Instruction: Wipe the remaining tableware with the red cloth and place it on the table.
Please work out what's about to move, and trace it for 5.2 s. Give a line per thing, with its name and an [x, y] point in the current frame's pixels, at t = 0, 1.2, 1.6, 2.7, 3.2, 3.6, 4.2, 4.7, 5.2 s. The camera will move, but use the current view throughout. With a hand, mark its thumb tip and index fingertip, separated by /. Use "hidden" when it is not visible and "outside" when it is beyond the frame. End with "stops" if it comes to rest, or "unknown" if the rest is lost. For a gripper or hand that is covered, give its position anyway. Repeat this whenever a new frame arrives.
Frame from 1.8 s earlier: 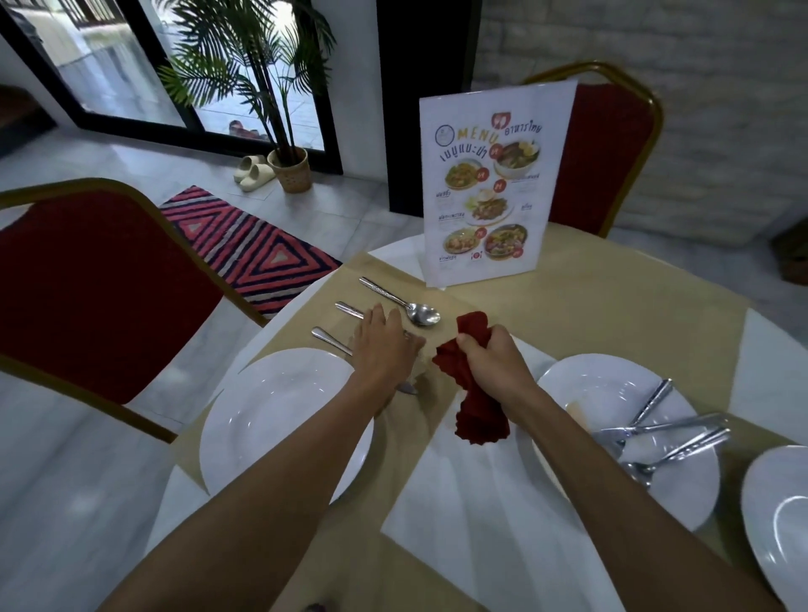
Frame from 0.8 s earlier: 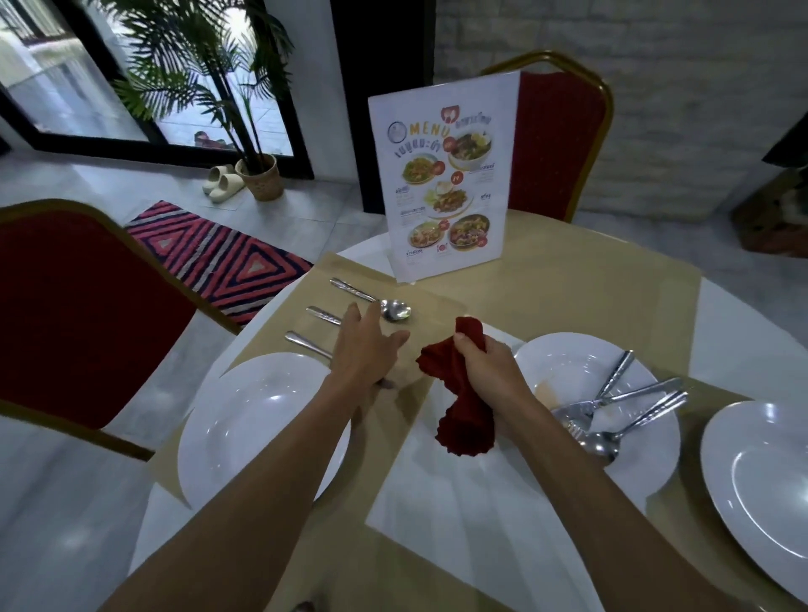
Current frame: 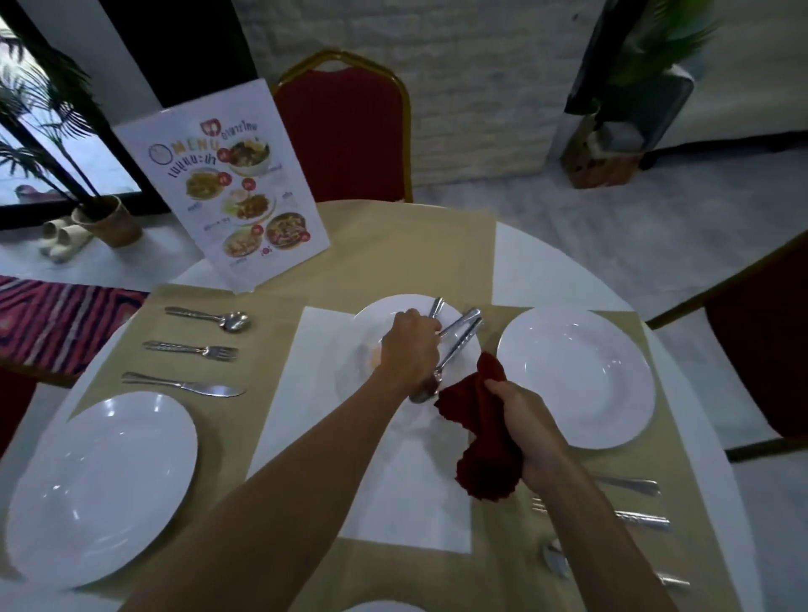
red cloth: [484, 427] [493, 514] outside outside outside [759, 429] [692, 436] [579, 294] [515, 209]
silver table knife: [442, 332] [482, 472] [461, 529] [522, 576] outside outside [685, 523] [569, 345] [476, 227]
left hand: [428, 337]/[438, 334] [488, 410]/[486, 428] [458, 516]/[470, 551] [515, 548]/[536, 584] outside [807, 489]/outside [700, 485]/[697, 494] [578, 325]/[578, 330] [484, 225]/[474, 235]
right hand: [488, 384]/[474, 395] [498, 442]/[466, 452] [495, 600]/outside outside outside/[806, 390] [767, 383]/[737, 401] [667, 383]/[645, 401] [560, 259]/[554, 267] [510, 178]/[505, 189]

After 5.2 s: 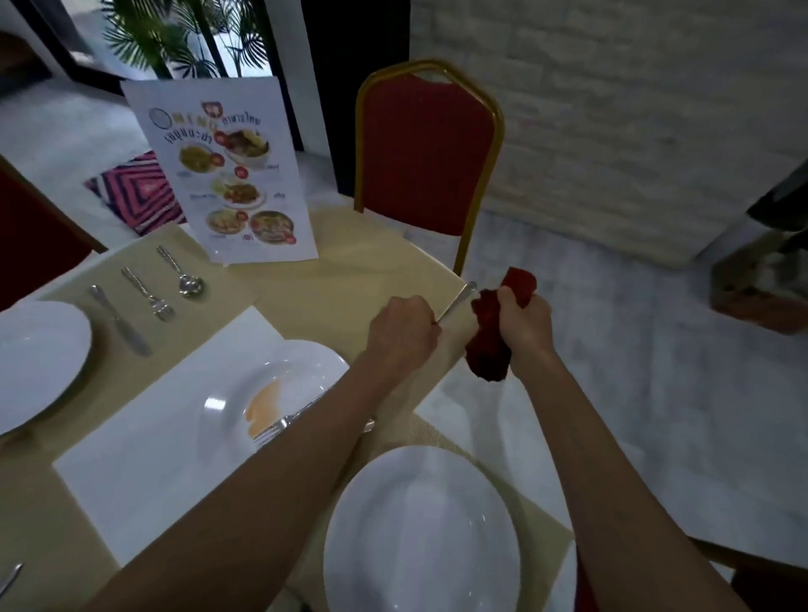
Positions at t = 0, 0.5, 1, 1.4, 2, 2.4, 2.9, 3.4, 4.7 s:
red cloth: [494, 326] [445, 366] [433, 353] [412, 355] [416, 355] [414, 384] [413, 438] [401, 534] outside
silver table knife: [436, 322] [404, 314] [371, 306] [370, 299] [366, 300] stops
silver spoon: [347, 432] [347, 432] [347, 432] [347, 432] [347, 432] [347, 432] [332, 437] [267, 405] outside
left hand: [438, 327]/[429, 329] [399, 314]/[398, 320] [368, 304]/[372, 307] [369, 297]/[372, 299] [364, 292]/[362, 287] [327, 379]/[309, 389] [328, 438]/[330, 429] [270, 388]/[265, 386] outside
right hand: [505, 288]/[497, 296] [444, 328]/[444, 334] [434, 314]/[431, 322] [413, 318]/[412, 328] [413, 320]/[408, 329] [405, 341]/[390, 358] [404, 389]/[392, 406] [440, 459]/[373, 466] [223, 596]/[208, 594]

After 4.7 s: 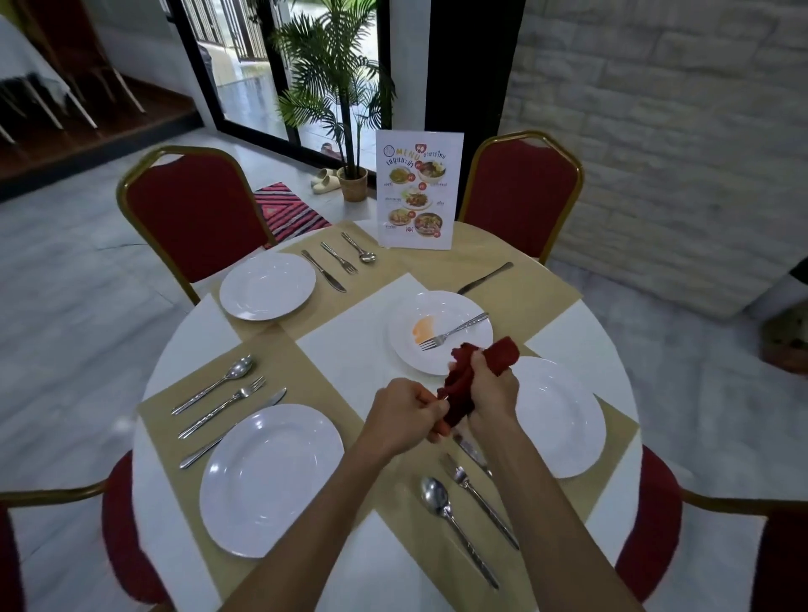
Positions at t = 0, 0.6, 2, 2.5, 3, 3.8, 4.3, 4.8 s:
red cloth: [470, 376] [471, 410] [599, 346] [582, 303] [566, 314] [564, 320] [539, 339] [477, 363]
silver spoon: [444, 401] [404, 385] [524, 335] [532, 300] [515, 305] [523, 299] stops
silver fork: [453, 332] [453, 332] [453, 332] [453, 332] [453, 332] [453, 332] [459, 316] [470, 331]
left hand: [443, 406]/[447, 422] [381, 368]/[377, 376] [513, 330]/[509, 323] [531, 302]/[527, 307] [518, 300]/[512, 301] [513, 293]/[508, 293] [474, 310]/[469, 312] [486, 306]/[482, 313]
right hand: [470, 357]/[458, 360] [443, 402]/[445, 398] [581, 323]/[576, 333] [579, 283]/[573, 292] [563, 294]/[557, 299] [564, 296]/[554, 303] [546, 301]/[530, 317] [491, 324]/[462, 336]

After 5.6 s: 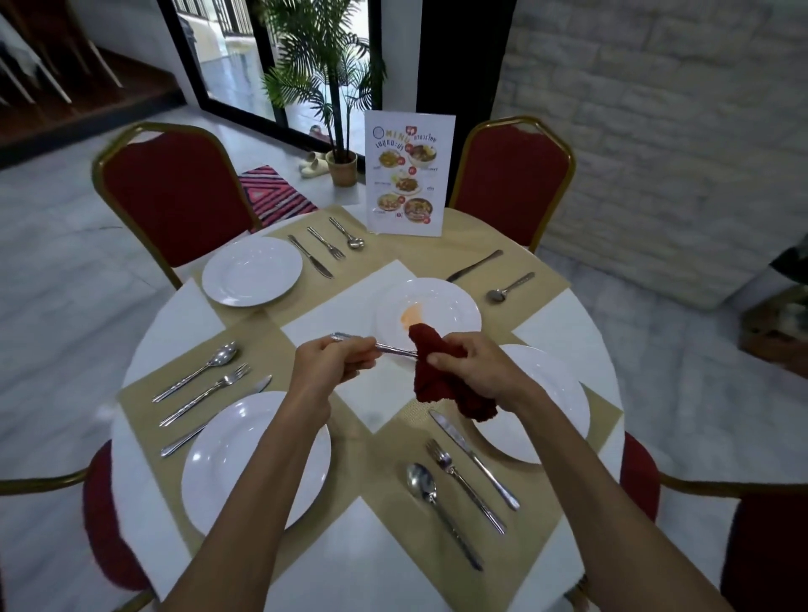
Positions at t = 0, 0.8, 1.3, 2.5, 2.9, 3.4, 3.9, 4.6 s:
red cloth: [442, 372] [418, 370] [410, 418] [560, 270] [543, 298] [537, 305] [540, 306] [545, 303]
silver fork: [391, 350] [404, 416] [385, 367] [519, 260] [498, 272] stops
left hand: [371, 344]/[372, 347] [408, 407]/[419, 426] [364, 336]/[362, 340] [516, 267]/[514, 274] [495, 276]/[496, 282] [497, 278]/[494, 280] [513, 285]/[514, 285] [512, 285]/[510, 283]
right hand: [429, 358]/[431, 361] [430, 348]/[413, 349] [396, 388]/[397, 389] [560, 246]/[554, 257] [545, 274]/[539, 284] [540, 280]/[536, 288] [545, 282]/[540, 290] [549, 279]/[546, 286]

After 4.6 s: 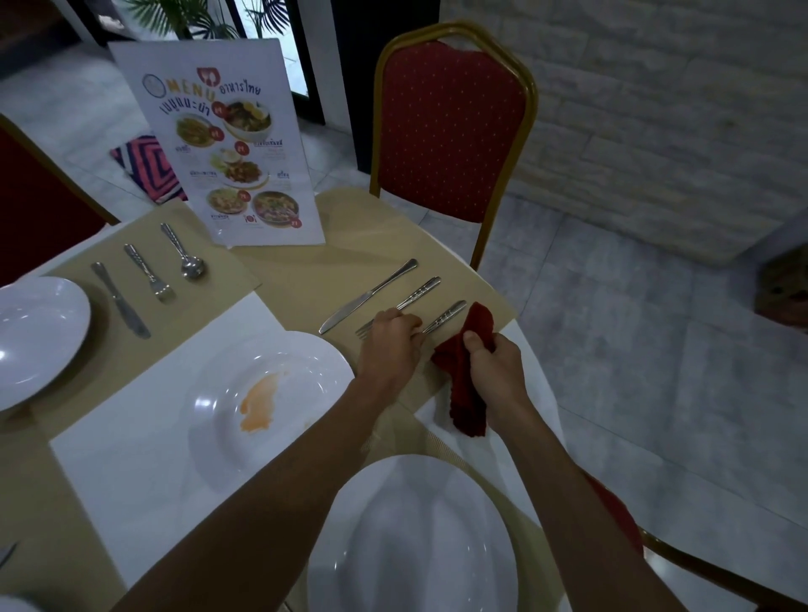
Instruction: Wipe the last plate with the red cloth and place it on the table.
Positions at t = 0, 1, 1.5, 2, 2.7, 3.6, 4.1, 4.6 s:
red cloth: [463, 370] [286, 506] [164, 545] outside outside outside outside outside
white plate: [269, 409] [277, 408] [185, 541] outside outside outside outside outside
left hand: [416, 335]/[416, 327] [196, 459]/[203, 465] outside/[24, 594] outside outside outside outside outside
right hand: [469, 330]/[467, 337] [300, 444]/[283, 474] [157, 517]/[173, 505] outside outside outside outside outside

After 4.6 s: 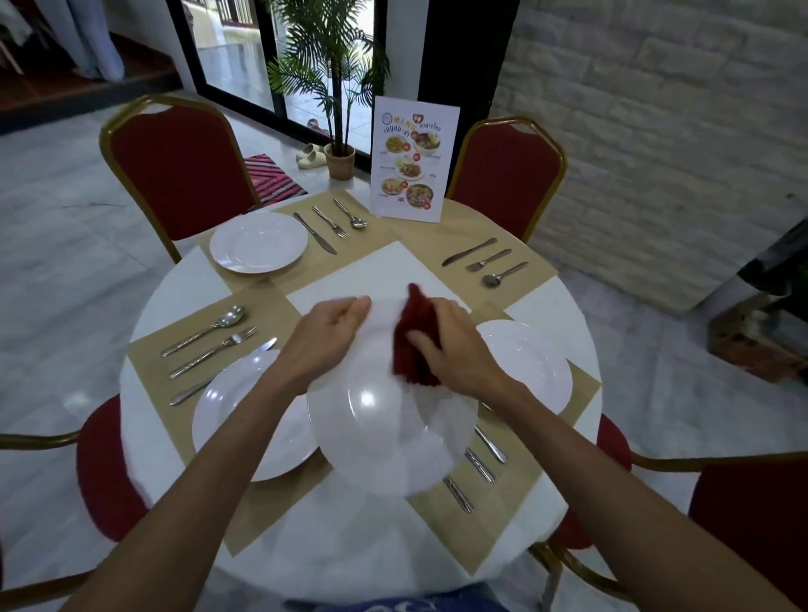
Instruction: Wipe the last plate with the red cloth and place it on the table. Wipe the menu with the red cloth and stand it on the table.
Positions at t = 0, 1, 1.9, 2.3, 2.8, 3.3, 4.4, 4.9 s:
red cloth: [414, 337] [442, 318] [385, 383] [450, 311] [449, 355] [446, 316] [450, 185] [436, 197]
white plate: [393, 395] [394, 362] [390, 339] [415, 353] [399, 325] [396, 331] stops
menu in acrylic stand: [412, 160] [412, 160] [412, 160] [412, 160] [412, 160] [412, 160] [416, 156] [391, 174]
left hand: [365, 293]/[368, 319] [367, 263]/[377, 291] [312, 304]/[334, 319] [348, 294]/[360, 324] [340, 305]/[350, 312] [351, 316]/[345, 319] [383, 158]/[386, 156] [353, 194]/[352, 185]
right hand: [412, 333]/[423, 313] [428, 311]/[445, 305] [367, 385]/[357, 351] [450, 308]/[469, 297] [450, 338]/[455, 343] [444, 307]/[449, 312] [455, 169]/[450, 172] [439, 182]/[432, 177]

